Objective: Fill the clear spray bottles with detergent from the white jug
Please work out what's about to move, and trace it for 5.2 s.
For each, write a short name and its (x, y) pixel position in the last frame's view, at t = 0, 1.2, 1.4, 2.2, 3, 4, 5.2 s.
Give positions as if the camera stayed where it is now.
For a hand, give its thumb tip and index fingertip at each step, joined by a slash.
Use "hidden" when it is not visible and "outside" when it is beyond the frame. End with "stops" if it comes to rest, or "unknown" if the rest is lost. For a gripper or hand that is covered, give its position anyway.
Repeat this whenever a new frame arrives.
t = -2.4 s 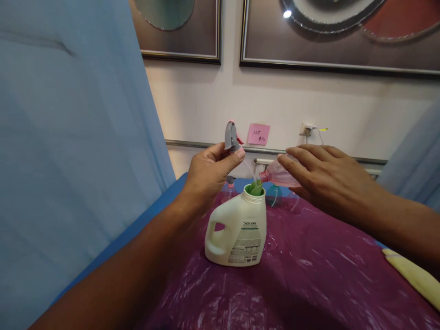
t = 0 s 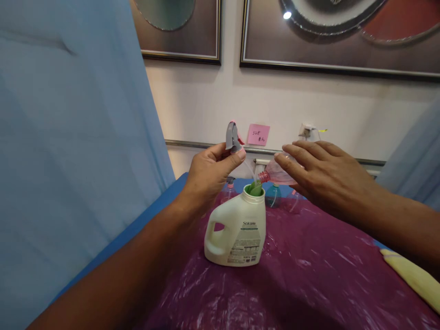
clear pink spray bottle: (281, 171) (277, 167) (275, 165) (265, 155) (284, 177) (278, 188) (285, 184)
grey and pink spray head: (234, 138) (233, 141) (233, 141) (231, 146) (227, 142) (224, 110) (275, 145)
left hand: (248, 151)/(245, 152) (248, 153)/(245, 152) (248, 154)/(246, 153) (247, 158)/(243, 161) (243, 154)/(239, 152) (246, 122)/(232, 126) (292, 162)/(280, 155)
right hand: (297, 174)/(278, 160) (294, 171)/(268, 160) (292, 169)/(263, 161) (273, 173)/(247, 173) (286, 187)/(279, 164) (268, 197)/(275, 171) (278, 192)/(283, 168)

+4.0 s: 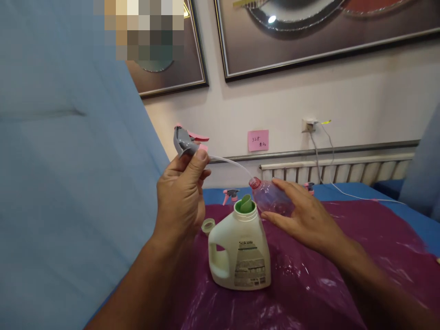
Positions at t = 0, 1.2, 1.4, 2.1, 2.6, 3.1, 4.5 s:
clear pink spray bottle: (274, 201) (278, 197) (279, 202) (287, 200) (284, 196) stops
grey and pink spray head: (187, 142) (256, 159) (261, 159) (278, 147) (281, 142) (279, 144) (269, 155)
left hand: (210, 148)/(203, 153) (275, 175)/(265, 168) (274, 179)/(269, 170) (284, 168)/(277, 160) (287, 163)/(273, 155) (286, 161)/(274, 164) (289, 170)/(282, 154)
right hand: (264, 212)/(268, 182) (271, 207)/(275, 179) (273, 213)/(268, 186) (281, 208)/(272, 185) (282, 202)/(274, 175) (279, 205)/(275, 177) (281, 202)/(273, 178)

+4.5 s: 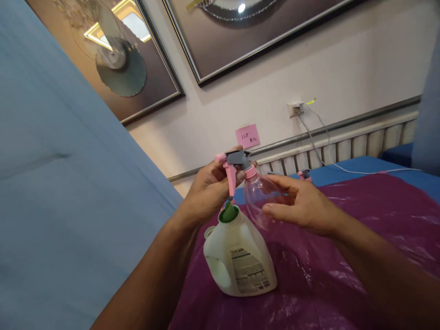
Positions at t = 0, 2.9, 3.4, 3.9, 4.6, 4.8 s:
grey and pink spray head: (236, 162) hidden hidden (232, 195) stops
clear pink spray bottle: hidden (261, 200) (261, 200) (268, 188) (267, 191) (264, 191)
grey and pink spray head: hidden (258, 185) (258, 185) (256, 161) (240, 157) (236, 160)

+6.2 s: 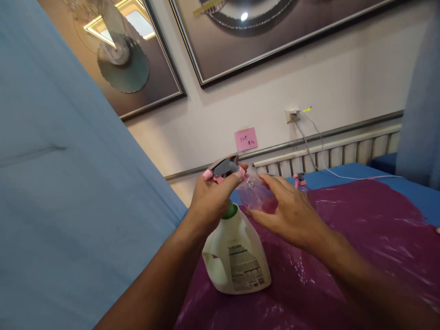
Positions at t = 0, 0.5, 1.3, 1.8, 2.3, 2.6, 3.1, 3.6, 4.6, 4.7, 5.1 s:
clear pink spray bottle: (256, 194) (258, 197) (264, 193) (270, 192) (273, 188) (273, 187) (273, 185) (272, 184) stops
grey and pink spray head: (224, 170) (205, 160) (151, 187) (167, 183) (193, 172) (199, 167) (204, 165) (203, 162) (206, 161) stops
left hand: (248, 170)/(243, 163) (227, 162)/(223, 162) (158, 180)/(159, 184) (163, 188)/(170, 191) (189, 187)/(186, 194) (198, 181)/(187, 192) (203, 178)/(185, 192) (203, 175)/(183, 189) (209, 173)/(187, 182) stops
right hand: (252, 208)/(255, 179) (252, 212)/(256, 179) (253, 208)/(254, 181) (259, 211)/(248, 183) (266, 206)/(250, 181) (268, 204)/(252, 180) (268, 202)/(249, 180) (267, 201)/(248, 180) (267, 197)/(244, 180) stops

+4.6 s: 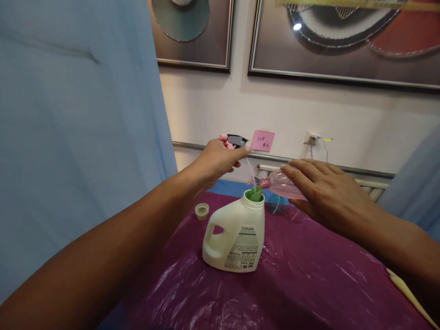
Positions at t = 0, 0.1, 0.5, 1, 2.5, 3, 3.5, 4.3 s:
right hand: (294, 192)/(282, 170) (295, 191)/(282, 170) (296, 190)/(281, 170) (299, 188)/(281, 168) (298, 185)/(279, 167) (298, 186)/(279, 167) (299, 185)/(279, 168) (301, 182)/(278, 167)

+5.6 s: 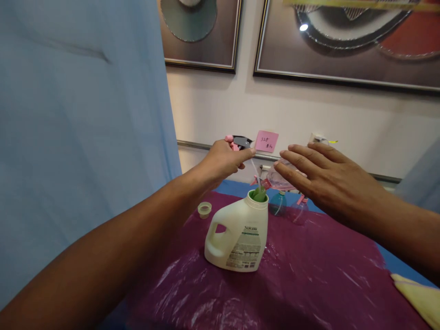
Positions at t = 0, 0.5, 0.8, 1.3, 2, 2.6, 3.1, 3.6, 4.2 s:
clear pink spray bottle: (283, 173) (279, 169) (275, 163) (281, 172) (288, 191) (284, 195) (288, 191) (294, 190) (293, 196)
grey and pink spray head: (240, 142) (239, 143) (236, 143) (234, 146) (215, 120) (238, 122) (270, 152) (275, 154) (279, 153)
left hand: (257, 152)/(236, 150) (258, 152)/(236, 151) (254, 152)/(234, 151) (252, 154)/(231, 158) (241, 128)/(229, 135) (264, 127)/(250, 135) (286, 158)/(276, 167) (293, 164)/(283, 168) (299, 160)/(287, 165)
right hand: (302, 180)/(277, 169) (298, 177)/(266, 173) (289, 177)/(259, 177) (299, 181)/(269, 172) (282, 204)/(285, 176) (279, 206)/(282, 178) (280, 199)/(287, 174) (286, 196)/(295, 173) (291, 201)/(287, 179)

